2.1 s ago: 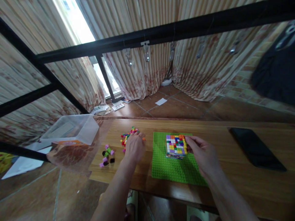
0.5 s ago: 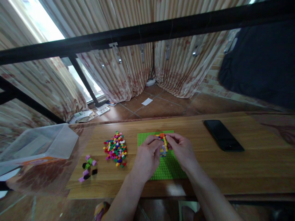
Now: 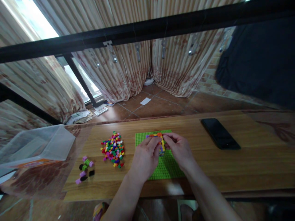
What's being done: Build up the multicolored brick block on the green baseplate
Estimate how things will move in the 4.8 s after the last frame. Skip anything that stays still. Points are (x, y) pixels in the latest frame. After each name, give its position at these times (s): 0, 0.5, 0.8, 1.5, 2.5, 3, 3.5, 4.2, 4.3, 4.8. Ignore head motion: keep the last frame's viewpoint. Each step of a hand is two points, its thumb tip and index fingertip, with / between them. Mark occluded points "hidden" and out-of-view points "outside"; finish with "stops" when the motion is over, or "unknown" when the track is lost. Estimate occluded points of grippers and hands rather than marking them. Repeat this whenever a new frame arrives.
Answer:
left hand: (160, 145)/(164, 142) (160, 145)/(165, 140) (160, 145)/(164, 139) (160, 145)/(164, 139) (152, 161)/(154, 148) (147, 203)/(150, 182) (159, 208)/(152, 179) (133, 206)/(139, 189) (117, 195)/(124, 182) (122, 168)/(125, 166)
right hand: (163, 135)/(161, 136) (163, 135)/(160, 137) (161, 140)/(160, 135) (161, 142)/(161, 134) (171, 131)/(168, 133) (175, 154)/(171, 151) (175, 172)/(166, 161) (173, 164)/(172, 161) (172, 161)/(172, 159) (173, 159)/(172, 156)

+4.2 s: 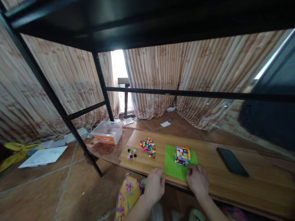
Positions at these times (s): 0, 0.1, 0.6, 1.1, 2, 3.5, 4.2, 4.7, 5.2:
small red brick: hidden hidden (155, 157) (160, 150) (185, 146) stops
small dark green brick: hidden hidden hidden hidden hidden hidden hidden (158, 150) (181, 144)
left hand: (162, 180)/(165, 173) (152, 171)/(156, 166) (155, 158)/(155, 158) (163, 148)/(164, 149) (184, 146)/(187, 148) (171, 142)/(174, 143) (152, 155)/(155, 156) (158, 152)/(160, 153) (178, 144)/(183, 145)

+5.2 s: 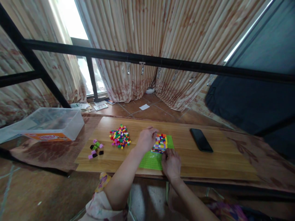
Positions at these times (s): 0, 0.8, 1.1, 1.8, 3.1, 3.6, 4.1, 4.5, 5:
small yellow brick: hidden hidden hidden hidden hidden hidden hidden (133, 134) (149, 132)
left hand: (155, 133)/(160, 133) (159, 135)/(163, 127) (159, 136)/(163, 129) (160, 133)/(164, 135) (153, 133)/(157, 134) (124, 143)/(128, 142) (129, 143)/(131, 144) (135, 135)/(136, 136) (150, 135)/(151, 133)

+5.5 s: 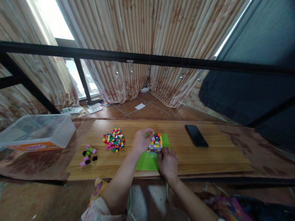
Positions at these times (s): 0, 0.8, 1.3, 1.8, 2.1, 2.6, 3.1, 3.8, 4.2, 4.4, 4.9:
small yellow brick: (147, 134) (153, 133) stops
left hand: (151, 134)/(155, 133) (153, 135)/(156, 134) (153, 136)/(157, 134) (153, 136)/(156, 134) (153, 136)/(156, 134) (152, 136)/(155, 130) (154, 132)/(156, 132) (122, 141)/(125, 141) (113, 155)/(117, 154) (116, 153)/(118, 152) (122, 141)/(123, 142)

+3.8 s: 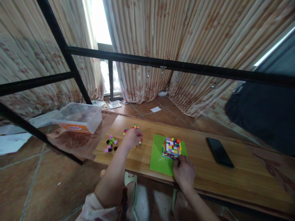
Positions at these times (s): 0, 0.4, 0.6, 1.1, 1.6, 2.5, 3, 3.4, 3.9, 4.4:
small toy brick: hidden hidden hidden (141, 136) (169, 136) (170, 137) (171, 137) (171, 138) hidden hidden
left hand: (141, 138)/(143, 138) (131, 149)/(134, 149) (134, 148)/(135, 147) (140, 138)/(142, 139) (168, 136)/(172, 137) (170, 136)/(173, 133) (171, 136)/(174, 133) (170, 137)/(175, 134) (167, 136)/(170, 133) (137, 144)/(142, 143)

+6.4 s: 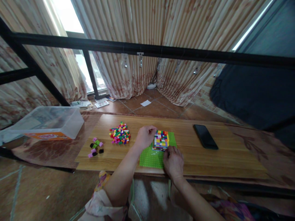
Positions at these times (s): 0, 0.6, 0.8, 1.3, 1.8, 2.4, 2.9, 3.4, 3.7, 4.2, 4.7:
small toy brick: hidden hidden hidden hidden hidden (130, 138) (151, 131) (153, 132) stops
left hand: (155, 130)/(159, 133) (156, 130)/(159, 132) (156, 131)/(159, 132) (149, 130)/(152, 129) unknown

